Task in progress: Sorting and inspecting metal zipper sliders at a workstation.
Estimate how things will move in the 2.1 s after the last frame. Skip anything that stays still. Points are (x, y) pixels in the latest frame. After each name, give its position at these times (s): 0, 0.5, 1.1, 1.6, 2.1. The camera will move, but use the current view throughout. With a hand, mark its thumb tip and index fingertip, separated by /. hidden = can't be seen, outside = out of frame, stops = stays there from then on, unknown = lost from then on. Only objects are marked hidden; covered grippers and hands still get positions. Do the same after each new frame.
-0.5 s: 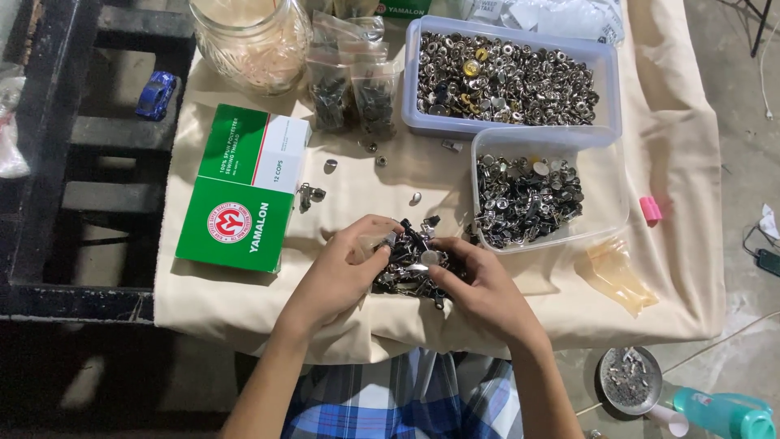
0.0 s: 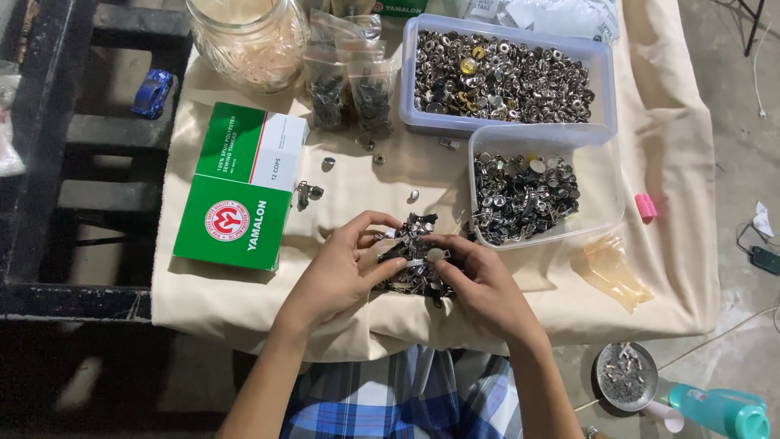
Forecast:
small clear plastic bag: (373, 251) (377, 246) (377, 251) (378, 254) (400, 267)
left hand: (399, 264)/(401, 226) (384, 248)/(407, 227) (403, 251)/(412, 241) (386, 251)/(396, 243) (404, 261)/(411, 253)
right hand: (434, 261)/(416, 236) (446, 270)/(421, 233) (430, 269)/(425, 235) (427, 269)/(415, 247) (427, 275)/(428, 274)

